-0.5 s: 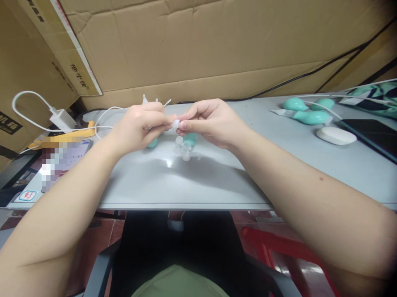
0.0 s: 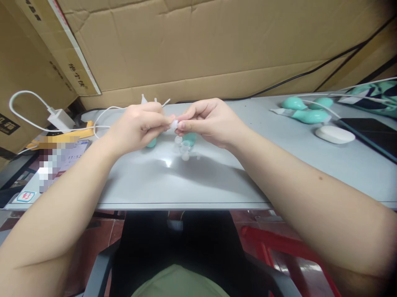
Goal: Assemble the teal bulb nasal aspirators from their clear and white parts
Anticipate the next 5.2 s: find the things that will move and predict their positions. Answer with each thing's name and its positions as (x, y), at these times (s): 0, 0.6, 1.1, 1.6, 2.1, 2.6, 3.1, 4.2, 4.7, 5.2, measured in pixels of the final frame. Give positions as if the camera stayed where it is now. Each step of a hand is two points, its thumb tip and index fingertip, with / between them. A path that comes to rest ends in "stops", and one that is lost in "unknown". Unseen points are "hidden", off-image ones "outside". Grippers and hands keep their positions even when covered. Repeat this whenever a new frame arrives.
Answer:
translucent white nozzle tip: (174, 125) (175, 126) (166, 144) (167, 158) stops
clear plastic nozzle cap: (178, 141) (178, 141) (178, 141) (173, 140) (170, 139) (168, 139) (167, 137) (149, 98) (161, 105) (164, 109)
left hand: (168, 124)/(171, 130) (168, 127)/(174, 132) (164, 143)/(161, 149) (160, 157)/(166, 159) (162, 141)/(165, 144) (164, 140)/(165, 143) (163, 140)/(165, 142) (163, 102)/(157, 96) (168, 107)/(171, 102) (173, 112)/(173, 106)
right hand: (173, 130)/(181, 125) (173, 129)/(182, 124) (177, 127)/(176, 132) (181, 140)/(175, 145) (177, 144)/(176, 144) (172, 152)/(172, 147) (174, 150)/(176, 145) (169, 136)/(163, 144) unknown

